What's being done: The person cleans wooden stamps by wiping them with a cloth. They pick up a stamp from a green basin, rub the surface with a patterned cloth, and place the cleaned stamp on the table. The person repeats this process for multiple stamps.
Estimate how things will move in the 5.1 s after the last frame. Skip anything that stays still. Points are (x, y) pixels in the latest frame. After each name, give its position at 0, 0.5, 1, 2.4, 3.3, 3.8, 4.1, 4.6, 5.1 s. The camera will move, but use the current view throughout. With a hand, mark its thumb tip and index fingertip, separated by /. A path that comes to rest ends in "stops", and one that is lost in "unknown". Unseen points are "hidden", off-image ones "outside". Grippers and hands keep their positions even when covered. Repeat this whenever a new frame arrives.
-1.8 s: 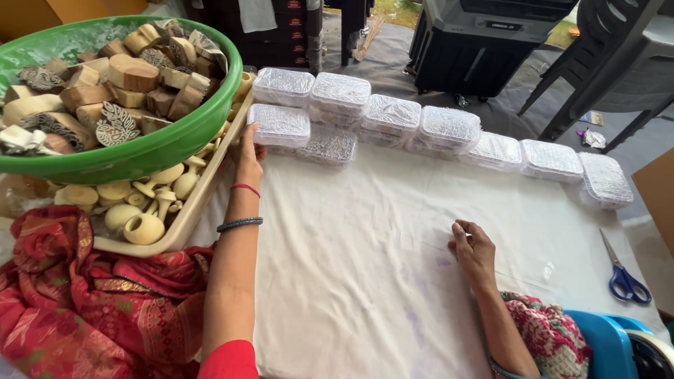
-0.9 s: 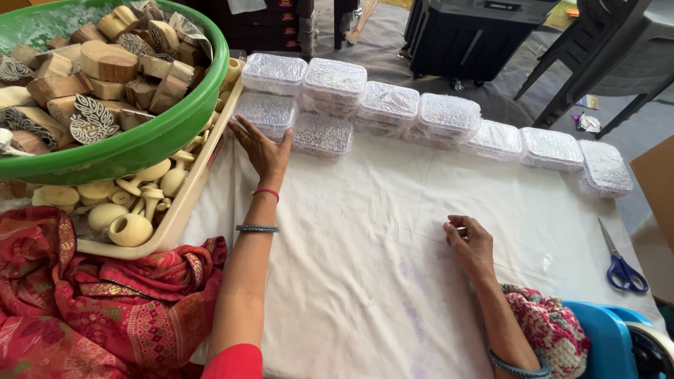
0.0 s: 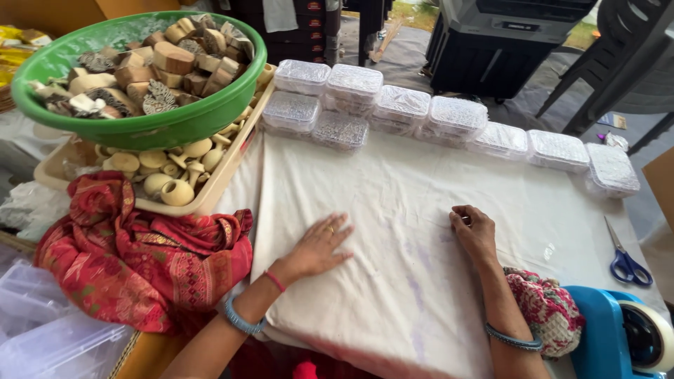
carved floral wooden stamp: hidden hidden hidden (394, 175) (432, 209) (426, 211) (416, 200) (420, 199) (417, 205)
pink, white and green patterned cloth: (544, 310) (544, 310) (544, 310) (544, 310) (469, 220) (432, 194) (424, 214) (416, 205) (420, 202)
left hand: (350, 254)/(349, 224) (239, 201)/(244, 170) (194, 73)/(179, 35) (386, 150)/(403, 160) (423, 188)/(438, 207) (420, 190)/(434, 207) (407, 186)/(429, 198) (413, 188)/(432, 200) (414, 187)/(428, 204)
right hand: (452, 214)/(455, 208) (452, 214)/(455, 208) (454, 218)/(455, 211) (447, 220)/(449, 213) (476, 211)/(479, 200) (439, 201)/(443, 192) (406, 212)/(408, 205) (415, 209)/(419, 200) (425, 202)/(429, 196)

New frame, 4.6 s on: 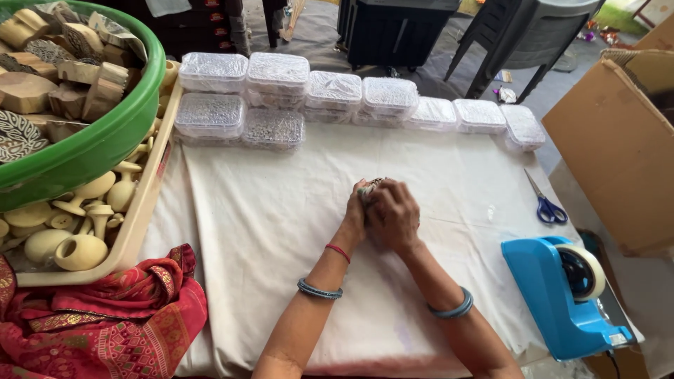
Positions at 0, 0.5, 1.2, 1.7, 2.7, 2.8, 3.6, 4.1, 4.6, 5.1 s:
left hand: (362, 180)/(384, 188) (364, 179)/(381, 193) (362, 178)/(384, 184) (365, 180)/(385, 187) (357, 182)/(378, 186) (359, 182)/(381, 184) (351, 180)/(373, 179) (347, 178)/(366, 178) (351, 179)/(372, 177) (358, 181)/(381, 183)
right hand: (374, 203)/(377, 194) (381, 193)/(385, 186) (379, 197)/(382, 190) (378, 199)/(378, 193) (371, 206)/(371, 196) (373, 203)/(375, 194) (366, 202)/(371, 195) (372, 201)/(370, 191) (378, 194)/(379, 186) (385, 188)/(385, 182)

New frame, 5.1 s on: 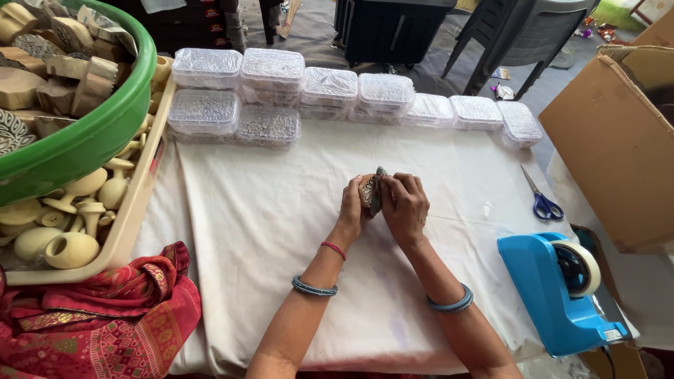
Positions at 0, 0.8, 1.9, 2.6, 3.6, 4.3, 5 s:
carved floral wooden stamp: (368, 191) (364, 183) (356, 179) (370, 188) (358, 182) (368, 188) (368, 183)
pink, white and green patterned cloth: (378, 193) (367, 207) (366, 201) (382, 184) (372, 195) (378, 192) (371, 193)
left hand: (358, 176)/(381, 179) (349, 174)/(371, 171) (339, 173)/(359, 168) (358, 172)/(379, 182) (338, 168)/(364, 164) (357, 172)/(380, 173) (352, 172)/(375, 175)
right hand: (384, 183)/(385, 177) (369, 196)/(369, 190) (369, 195)/(369, 188) (385, 182)/(386, 175) (376, 190)/(378, 183) (380, 186)/(381, 181) (369, 195)/(370, 189)

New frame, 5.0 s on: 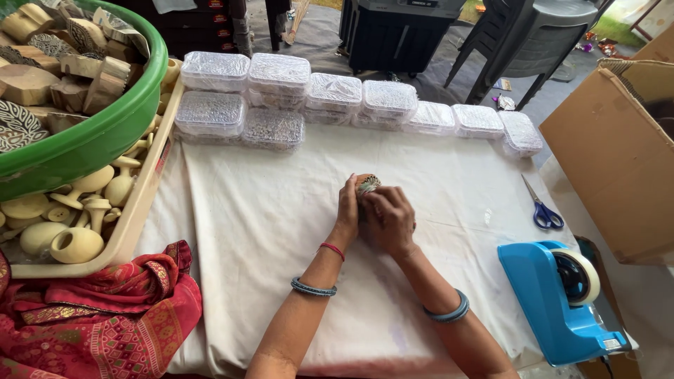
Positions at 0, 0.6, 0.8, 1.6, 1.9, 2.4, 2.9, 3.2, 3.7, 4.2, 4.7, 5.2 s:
carved floral wooden stamp: (366, 186) (362, 186) (361, 188) (371, 186) (365, 186) (372, 190) (368, 184) (360, 178) (368, 179) (380, 187) (378, 177) (377, 184)
pink, white and green patterned cloth: (370, 196) (369, 200) (372, 199) (373, 199) (374, 194) (386, 195) (384, 208) (375, 211) (381, 201) (395, 207) stops
left hand: (351, 175)/(374, 178) (346, 173)/(369, 172) (345, 174)/(369, 171) (360, 176)/(382, 180) (349, 172)/(371, 169) (360, 173)/(384, 176) (360, 170)/(372, 175) (346, 165)/(359, 169) (361, 170)/(363, 176) (387, 193)/(380, 182) (378, 181)/(374, 175) (383, 192)/(380, 168)
right hand: (368, 198)/(369, 192) (371, 197)/(372, 190) (375, 194)/(377, 189) (374, 196)/(374, 188) (379, 192)/(380, 187) (388, 184)/(391, 180) (387, 184)/(385, 177) (380, 195)/(377, 192) (393, 189)/(388, 186) (398, 176)/(395, 170) (402, 176)/(398, 170) (393, 183)/(395, 180)

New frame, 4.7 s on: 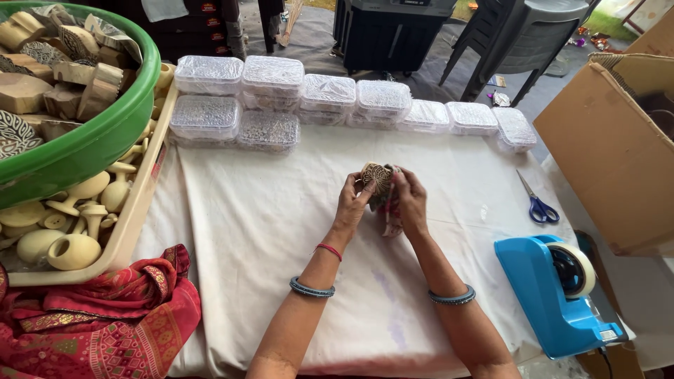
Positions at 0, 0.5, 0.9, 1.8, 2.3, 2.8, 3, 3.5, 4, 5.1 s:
carved floral wooden stamp: (374, 177) (374, 183) (375, 186) (372, 174) (364, 175) (358, 177) (358, 181) (365, 178) (367, 180) (348, 175)
pink, white and green patterned cloth: (389, 203) (394, 204) (395, 200) (388, 196) (382, 194) (376, 190) (379, 194) (382, 193) (404, 190) (369, 188)
left hand: (374, 181)/(370, 174) (379, 192)/(376, 168) (379, 190)/(376, 174) (368, 181)/(362, 179) (367, 182)/(357, 163) (364, 183)/(353, 166) (358, 177)/(358, 172) (369, 181)/(362, 163) (368, 180)/(362, 167) (336, 170)/(350, 168)
right hand: (398, 175)/(394, 169) (389, 182)/(391, 179) (398, 178)/(398, 171) (381, 183)/(385, 170) (376, 186)/(380, 175) (376, 186)/(383, 168) (372, 188)/(380, 170) (375, 182)/(378, 182) (413, 165)/(407, 168) (353, 203)/(367, 171)

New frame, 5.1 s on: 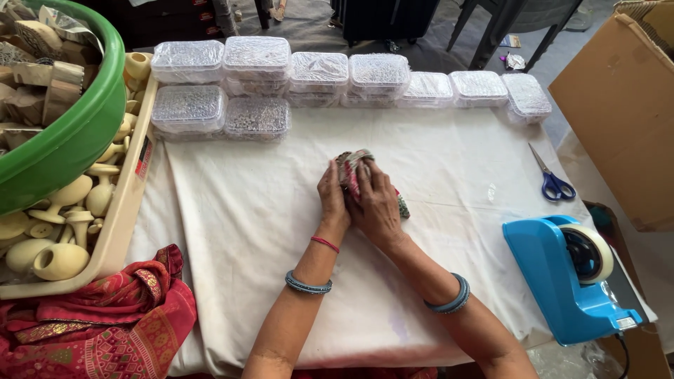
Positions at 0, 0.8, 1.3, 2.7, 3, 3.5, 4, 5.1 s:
carved floral wooden stamp: (344, 165) (361, 168) (370, 161) (382, 182) (361, 178) (353, 179) (349, 169) (363, 172)
pink, white and green patterned cloth: (365, 179) (376, 176) (393, 184) (398, 183) (369, 176) (366, 177) (363, 179) (382, 191)
left hand: (331, 161)/(346, 157) (357, 164)/(353, 155) (362, 169)/(354, 159) (373, 166)/(379, 159) (346, 164)/(358, 161) (335, 158)/(360, 169) (333, 155)/(343, 159) (349, 159)/(365, 158)
right hand: (349, 195)/(363, 160) (357, 188)/(378, 155) (380, 176)/(384, 156) (396, 160)/(397, 160) (371, 175)/(371, 161) (364, 184)/(360, 164) (364, 182)/(360, 165) (367, 186)/(372, 159)

